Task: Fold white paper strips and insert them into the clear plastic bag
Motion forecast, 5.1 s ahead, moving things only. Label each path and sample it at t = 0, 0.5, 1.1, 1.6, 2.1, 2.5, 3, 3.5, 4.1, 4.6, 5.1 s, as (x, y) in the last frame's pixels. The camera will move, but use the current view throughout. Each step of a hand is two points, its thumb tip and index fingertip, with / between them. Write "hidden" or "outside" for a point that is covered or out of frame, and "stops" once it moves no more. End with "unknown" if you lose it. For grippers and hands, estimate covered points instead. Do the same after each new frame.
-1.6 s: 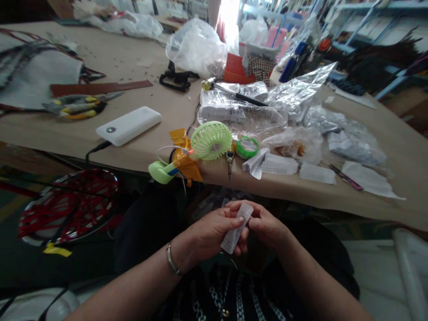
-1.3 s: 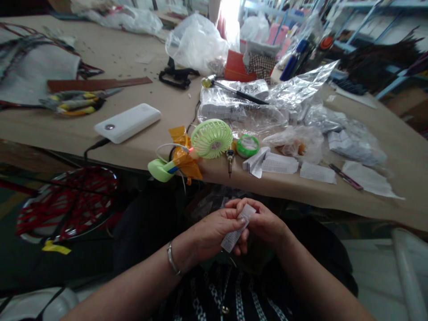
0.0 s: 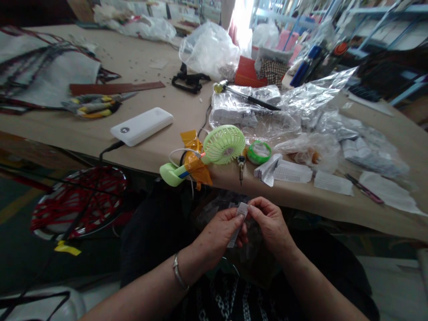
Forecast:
white paper label strips: (238, 223) (239, 197) (241, 192) (240, 191) (240, 193) (223, 227) hidden hidden hidden hidden hidden
white paper label strips: hidden hidden hidden hidden hidden hidden (271, 181) (259, 209) (260, 217) stops
left hand: (249, 214)/(250, 224) (241, 200)/(244, 204) (239, 189)/(242, 196) (238, 188)/(241, 195) (237, 190)/(240, 198) (227, 207)/(232, 206) (244, 211)/(248, 215) (270, 202)/(271, 206) (269, 208)/(271, 213) (271, 206)/(275, 211) (271, 213)/(271, 212)
right hand: (249, 208)/(250, 212) (244, 196)/(244, 200) (244, 190)/(244, 193) (244, 188)/(244, 191) (245, 190)/(244, 193) (267, 195)/(265, 186) (276, 190)/(271, 189) (275, 211)/(271, 201) (292, 194)/(286, 193) (265, 230)/(260, 231) (263, 234)/(256, 235)

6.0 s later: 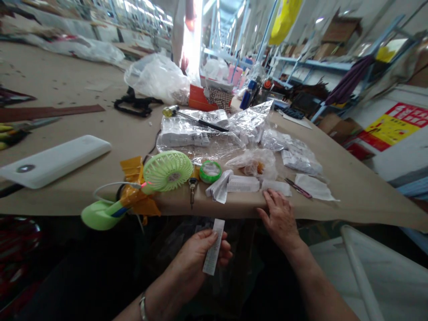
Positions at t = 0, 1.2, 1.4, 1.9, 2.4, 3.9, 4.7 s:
white paper label strips: (213, 247) (207, 242) (206, 243) (207, 250) (211, 261) (207, 268) (200, 259)
left hand: (221, 233)/(223, 236) (213, 234)/(213, 235) (212, 235)/(212, 236) (213, 235)/(218, 238) (221, 246)/(224, 256) (218, 254)/(221, 263) (210, 243)/(213, 252)
right hand: (259, 207)/(265, 192) (210, 261)/(201, 264) (210, 261)/(201, 265) (220, 254)/(217, 242) (217, 250)/(210, 241) (218, 258)/(208, 248) (213, 237)/(209, 222)

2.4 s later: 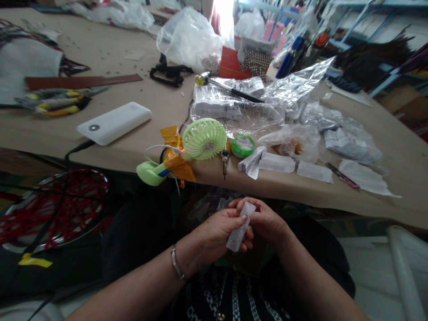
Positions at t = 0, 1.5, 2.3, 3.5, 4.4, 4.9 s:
white paper label strips: (241, 226) (238, 231) (230, 222) (222, 188) (223, 185) hidden
left hand: (252, 216)/(253, 225) (248, 221)/(250, 230) (240, 211)/(242, 219) (220, 186)/(225, 192) (219, 181)/(224, 188) (211, 196)/(215, 205)
right hand: (248, 218)/(240, 210) (249, 225)/(239, 215) (243, 207)/(239, 192) (227, 186)/(227, 189) (227, 182)/(227, 185) (230, 201)/(226, 196)

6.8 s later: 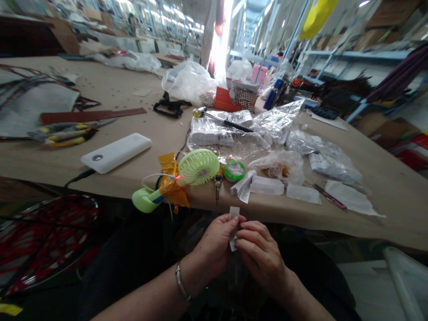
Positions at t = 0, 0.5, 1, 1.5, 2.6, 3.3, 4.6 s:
white paper label strips: (233, 227) (232, 240) (236, 241) (233, 241) (232, 243) (228, 240) (234, 258)
left hand: (242, 218)/(244, 222) (241, 229)/(241, 231) (246, 232)/(248, 230) (240, 228)/(242, 230) (238, 228)/(240, 231) (236, 232)/(236, 232) (247, 244)/(247, 254)
right hand: (246, 244)/(238, 239) (261, 207)/(259, 199) (243, 251)/(238, 255) (242, 254)/(234, 255) (291, 213)/(289, 203) (234, 258)/(227, 260) (245, 249)/(235, 238)

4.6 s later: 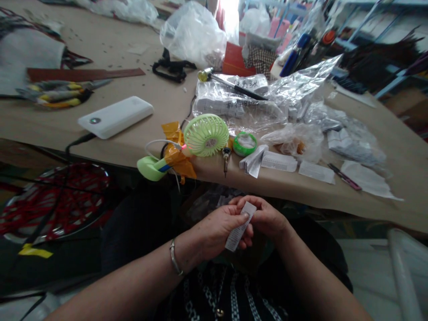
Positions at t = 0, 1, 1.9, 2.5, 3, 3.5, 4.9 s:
white paper label strips: (240, 226) (229, 218) (225, 186) (224, 182) (224, 181) (224, 187) hidden
left hand: (254, 215)/(253, 224) (241, 203)/(242, 210) (222, 186)/(227, 190) (221, 181)/(225, 186) (220, 179)/(224, 187) (220, 185)/(224, 194) (250, 197)/(251, 202)
right hand: (251, 220)/(241, 209) (243, 201)/(241, 195) (228, 185)/(228, 189) (228, 182)/(227, 184) (228, 180)/(227, 182) (230, 188)/(227, 188) (262, 187)/(267, 167)

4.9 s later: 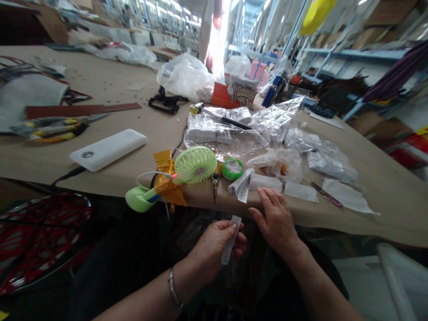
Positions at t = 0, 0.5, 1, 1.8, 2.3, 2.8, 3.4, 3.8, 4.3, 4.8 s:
white paper label strips: (231, 240) (230, 243) (229, 243) (225, 246) (225, 247) (227, 248) (223, 246) (221, 246) (222, 251) (223, 252)
left hand: (240, 224)/(243, 228) (237, 227)/(240, 230) (237, 231)/(241, 230) (232, 229)/(236, 232) (232, 231)/(236, 233) (236, 235)/(240, 234) (232, 234)/(234, 231) (230, 231)/(233, 231) (231, 233)/(235, 237) (232, 235)/(236, 240)
right hand: (252, 211)/(255, 192) (267, 208)/(262, 205) (234, 251)/(228, 253) (280, 208)/(292, 189) (295, 213)/(290, 205) (234, 251)/(225, 254) (228, 256)/(220, 260) (233, 255)/(229, 239) (234, 229)/(225, 221) (232, 233)/(228, 216)

